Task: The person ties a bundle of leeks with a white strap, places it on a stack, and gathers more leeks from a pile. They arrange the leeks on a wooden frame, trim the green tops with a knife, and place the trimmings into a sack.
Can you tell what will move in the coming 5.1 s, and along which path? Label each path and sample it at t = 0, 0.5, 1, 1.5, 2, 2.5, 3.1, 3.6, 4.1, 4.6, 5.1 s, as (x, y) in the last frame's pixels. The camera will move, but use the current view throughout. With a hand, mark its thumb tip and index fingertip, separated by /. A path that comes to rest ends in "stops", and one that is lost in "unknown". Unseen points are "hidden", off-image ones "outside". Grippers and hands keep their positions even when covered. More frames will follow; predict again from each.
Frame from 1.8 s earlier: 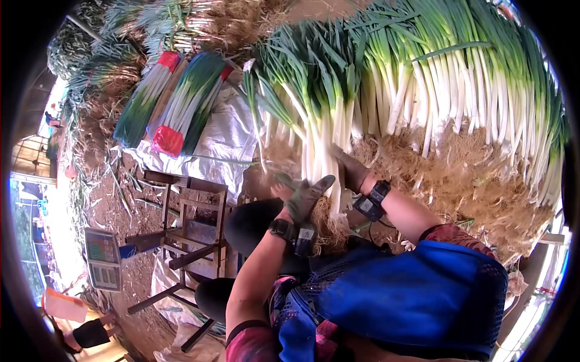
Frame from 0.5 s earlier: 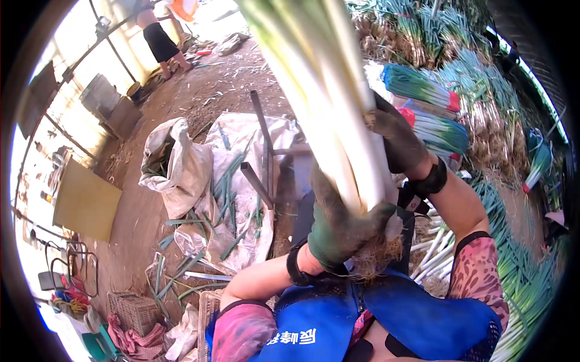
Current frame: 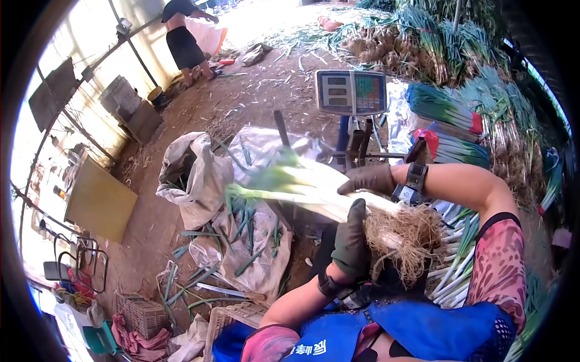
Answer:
large bunch of leeks: (304, 184) (330, 172) (347, 178) (336, 177) (340, 179) (349, 177) (354, 177) (354, 187) (361, 182) (363, 181) (368, 182)
single thin leek: hidden hidden hidden hidden hidden (371, 171) (481, 165) hidden hidden hidden hidden
left hand: (362, 205)/(384, 203) (403, 167)/(417, 173) (336, 190)/(331, 181) (323, 210)/(323, 191) (330, 204)/(327, 181) (331, 195)/(330, 181) (344, 184)/(347, 175) (369, 176)/(367, 164) (367, 180)/(367, 168) (364, 174)/(365, 160) (364, 175)/(364, 163)
right hand: (341, 193)/(341, 199) (412, 146)/(403, 141) (423, 161)/(421, 154) (388, 179)/(383, 173) (395, 179)/(392, 176) (412, 167)/(409, 164) (502, 224)/(504, 228) (436, 215)/(436, 206) (400, 197)/(398, 192) stops

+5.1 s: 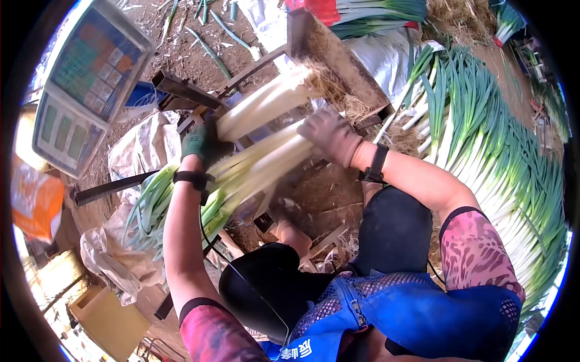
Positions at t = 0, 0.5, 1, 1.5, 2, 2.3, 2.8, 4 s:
large bunch of leeks: (243, 156) (240, 156) (237, 157) (234, 156) (222, 160) (215, 163) (225, 158) (227, 156)
left hand: (231, 146)/(221, 122) (236, 132)/(242, 109) (243, 127)/(238, 114) (236, 122)/(235, 109) (241, 200)/(225, 157) (236, 199)/(226, 155) (237, 198)/(224, 156) (234, 181)/(228, 154)
right hand: (312, 136)/(306, 131) (311, 141)/(301, 128) (295, 126)/(293, 110) (286, 122)/(290, 104) (277, 126)/(275, 95) (295, 140)/(292, 102) (314, 159)/(316, 148) (325, 135)/(321, 124)

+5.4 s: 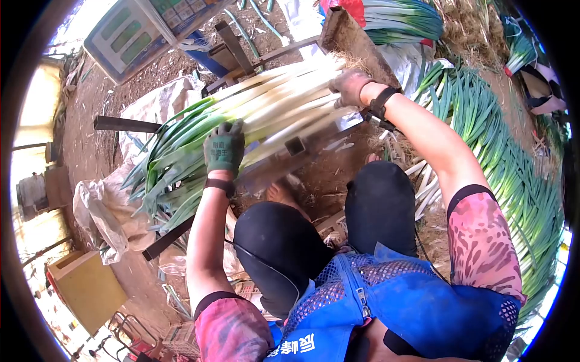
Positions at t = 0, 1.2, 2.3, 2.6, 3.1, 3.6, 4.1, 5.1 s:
large bunch of leeks: (237, 118) (228, 149) (244, 109) (251, 108) (254, 107) (251, 110) (246, 112) (260, 114)
left hand: (242, 136)/(241, 122) (198, 64)/(209, 44) (267, 122)/(254, 107) (263, 132)/(257, 111) (249, 127)/(253, 109) (236, 114)/(237, 93) (225, 109)/(232, 83) (235, 142)/(228, 115)

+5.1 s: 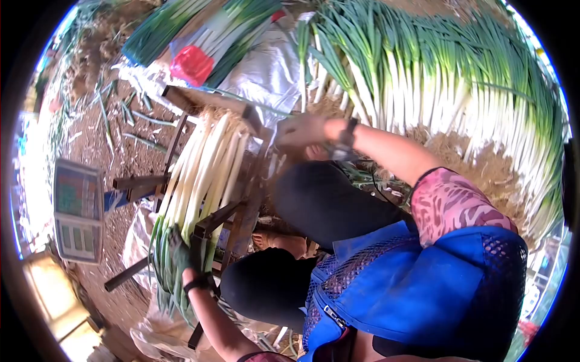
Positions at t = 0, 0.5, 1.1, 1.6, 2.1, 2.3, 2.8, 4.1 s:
large bunch of leeks: (190, 199) (190, 199) (190, 199) (190, 199) (190, 199) (190, 199) (190, 199) (187, 223)
small bunch of leeks: hidden (375, 90) (372, 88) (372, 90) (380, 94) (380, 97) (288, 33) (188, 219)
left hand: (193, 238)/(173, 225) (195, 264)/(188, 245) (330, 196)/(327, 185) (334, 189)/(326, 178) (373, 153)/(371, 151) (385, 165)/(383, 165) (349, 201)/(334, 180) (188, 255)/(167, 247)
right hand: (288, 143)/(290, 139) (381, 149)/(385, 153) (374, 111)/(381, 110) (371, 107)/(372, 106) (373, 116)/(358, 116) (374, 133)/(362, 123) (299, 101)/(270, 67) (220, 158)/(207, 151)

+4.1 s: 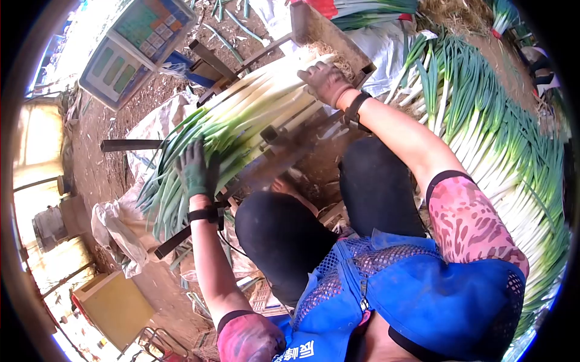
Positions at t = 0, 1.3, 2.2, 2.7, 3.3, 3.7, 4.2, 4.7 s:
small bunch of leeks: hidden hidden (432, 126) (441, 130) (468, 105) (465, 99) (464, 112) (462, 109)
left hand: (216, 156)/(201, 136) (203, 182)/(174, 165) (329, 156)/(329, 134) (433, 183)/(439, 169) (452, 144)/(455, 154) (453, 141)/(453, 149) (455, 143)/(456, 154) (444, 141)/(444, 147)
right hand: (309, 90)/(302, 77) (302, 92)/(298, 68) (417, 184)/(427, 191) (425, 173)/(422, 176) (433, 129)/(431, 138) (426, 129)/(427, 130) (438, 160)/(444, 148) (433, 213)/(433, 203)

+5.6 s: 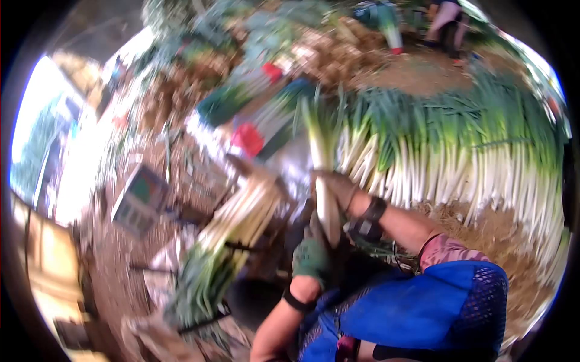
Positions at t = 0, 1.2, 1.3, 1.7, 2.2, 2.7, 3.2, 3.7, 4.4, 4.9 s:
small bunch of leeks: (320, 149) (222, 256) (220, 256) (227, 252) hidden hidden hidden hidden hidden hidden
left hand: (347, 241)/(313, 216) (218, 279)/(204, 272) (220, 273)/(202, 264) (229, 273)/(208, 263) (225, 279)/(219, 273) (340, 233)/(341, 220) (350, 226)/(349, 213) (351, 225)/(350, 214) (344, 228)/(344, 218) (351, 221)/(344, 205)
right hand: (314, 177)/(311, 178) (257, 233)/(243, 223) (254, 233)/(243, 221) (261, 222)/(258, 211) (360, 193)/(366, 190) (406, 192)/(418, 189) (398, 189)/(419, 180) (407, 194)/(417, 185) (397, 192)/(411, 189) (395, 180)/(402, 186)

